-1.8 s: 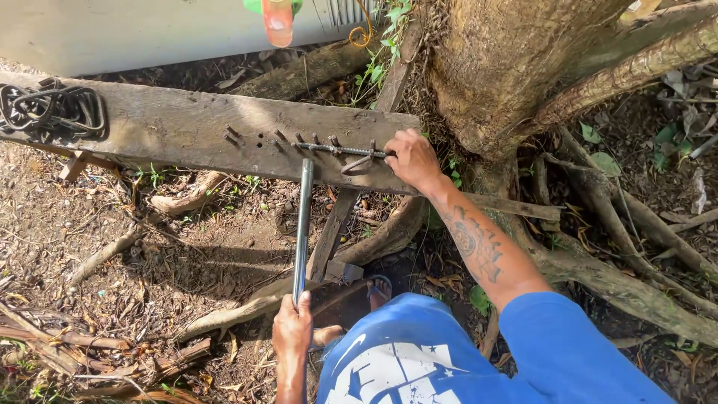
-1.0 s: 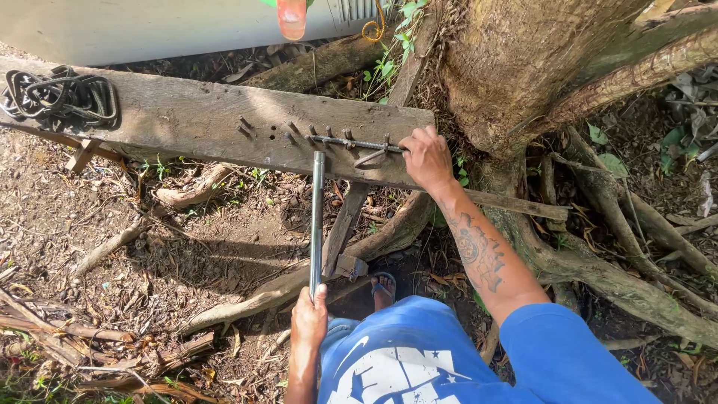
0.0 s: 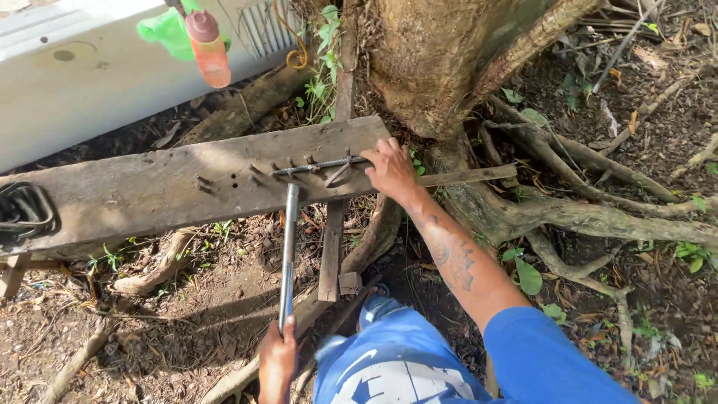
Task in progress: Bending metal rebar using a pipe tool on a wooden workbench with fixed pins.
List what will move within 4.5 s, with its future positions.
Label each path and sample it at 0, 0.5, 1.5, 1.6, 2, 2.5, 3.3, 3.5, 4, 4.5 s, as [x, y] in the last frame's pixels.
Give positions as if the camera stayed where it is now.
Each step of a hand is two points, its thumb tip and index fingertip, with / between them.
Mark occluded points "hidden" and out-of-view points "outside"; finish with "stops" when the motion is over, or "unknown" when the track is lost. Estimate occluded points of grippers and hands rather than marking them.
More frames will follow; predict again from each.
long shiny metal pipe: [288, 258] [346, 235] [470, 222] [474, 212] [480, 179] [475, 171] [468, 157] [460, 153] [457, 168] [450, 172]
left hand: [289, 317]/[287, 332] [333, 308]/[329, 306] [322, 174]/[326, 159] [322, 170]/[326, 160] [320, 172]/[324, 162] [319, 171]/[325, 161] [320, 172]/[326, 163] [319, 172]/[326, 164] [320, 173]/[327, 162] [321, 172]/[328, 158]
right hand: [369, 169]/[364, 156] [349, 293]/[339, 274] [460, 229]/[469, 226] [461, 219]/[467, 213] [463, 188]/[469, 172] [461, 182]/[464, 164] [458, 170]/[457, 154] [452, 165]/[449, 152] [449, 181]/[446, 164] [481, 182]/[488, 175]

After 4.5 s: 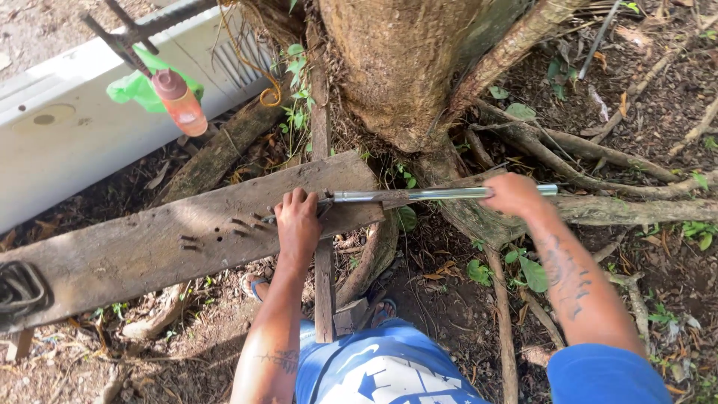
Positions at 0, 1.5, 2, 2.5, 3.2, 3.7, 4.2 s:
long shiny metal pipe: [444, 194] [430, 208] [405, 208] [399, 216] [409, 227] stops
short ribbed rebar piece: [310, 208] hidden hidden hidden [314, 167] stops
left hand: [311, 215]/[316, 201] [319, 137]/[314, 137] unknown
right hand: [477, 202]/[483, 194] [486, 267]/[500, 264] [485, 261]/[488, 266] [471, 273]/[476, 275] [466, 287]/[473, 289] [463, 293]/[469, 293] [464, 287]/[470, 287]

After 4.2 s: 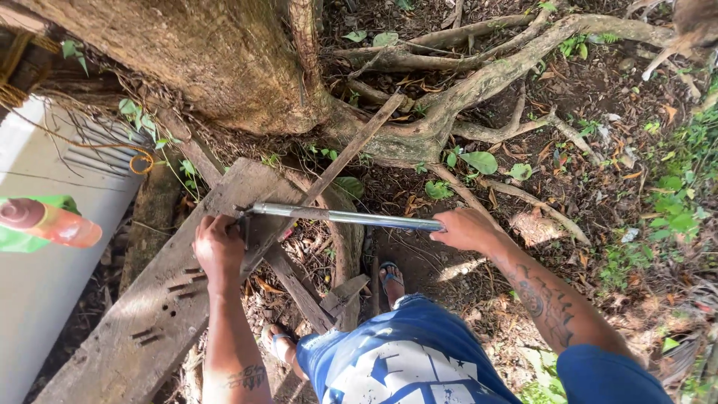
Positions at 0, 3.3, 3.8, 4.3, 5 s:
long shiny metal pipe: [351, 218] hidden [375, 202] stops

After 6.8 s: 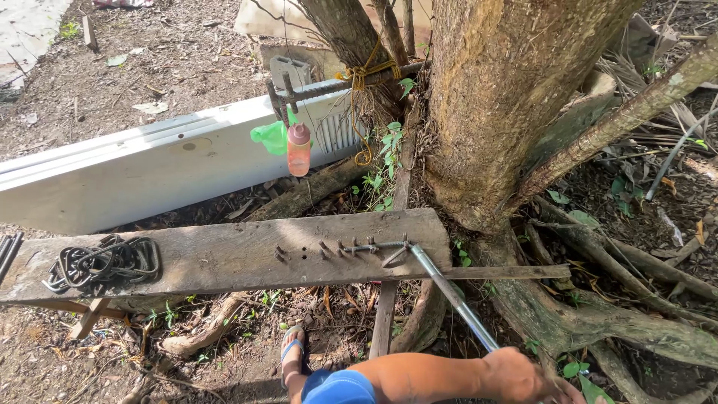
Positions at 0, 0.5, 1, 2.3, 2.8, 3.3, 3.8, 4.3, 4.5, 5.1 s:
long shiny metal pipe: [466, 312] [467, 320] hidden [455, 344] [423, 303] [479, 305] [478, 299] [368, 280] [411, 287] [475, 336]
short ribbed rebar piece: [383, 246] [383, 246] [383, 246] [420, 227] [396, 210] [436, 220] [430, 213] [442, 224] [448, 229] [465, 247]
left hand: [531, 399]/[529, 391] outside unknown

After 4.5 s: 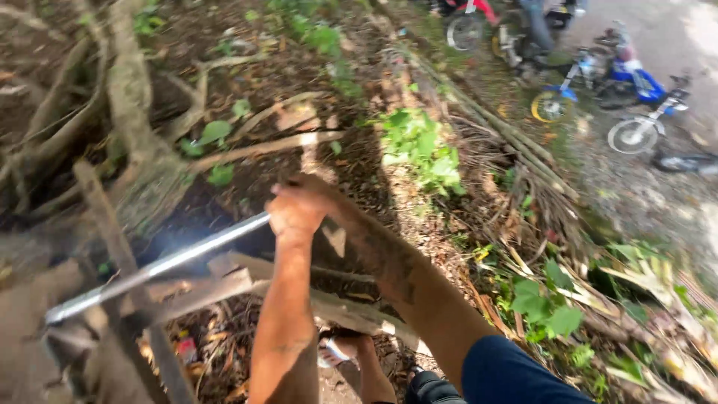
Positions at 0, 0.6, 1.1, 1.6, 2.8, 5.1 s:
long shiny metal pipe: [174, 260] [192, 174] [206, 182] [222, 197] [205, 189] [270, 237]
short ribbed rebar piece: [54, 242] [68, 212] [79, 224] [87, 225] [86, 227] [128, 296]
left hand: [318, 196]/[303, 188] [335, 171]/[324, 155] [336, 195]/[330, 185] [361, 205]/[351, 197] [346, 189]/[338, 185] [385, 225]/[374, 231]
right hand: [280, 183]/[280, 185] [313, 157]/[310, 149] [313, 169]/[308, 165] [290, 205]/[285, 210] [278, 197]/[273, 188] [344, 243]/[353, 246]

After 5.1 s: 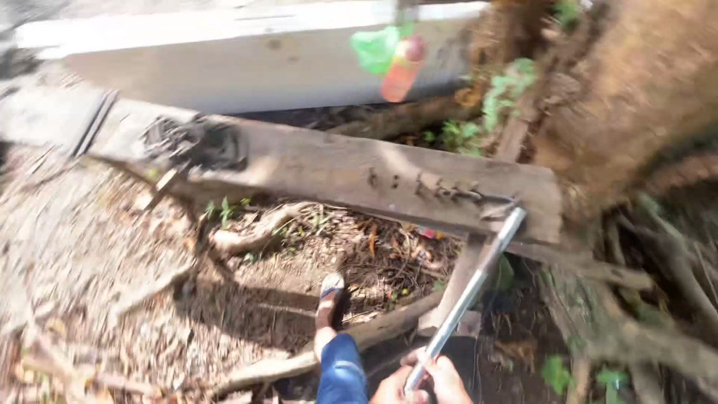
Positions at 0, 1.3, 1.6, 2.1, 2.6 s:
long shiny metal pipe: [466, 301] [413, 323] [416, 324] [417, 323] [409, 313]
short ribbed rebar piece: [482, 196] [448, 216] stops
left hand: outside/[417, 396] [342, 395]/[343, 390] [346, 399]/[347, 398] [343, 389]/[343, 387] [334, 380]/[335, 376]
right hand: [421, 357]/[411, 364] [399, 339]/[401, 337] [396, 346]/[403, 337] [388, 342]/[403, 333] [397, 327]/[399, 327]

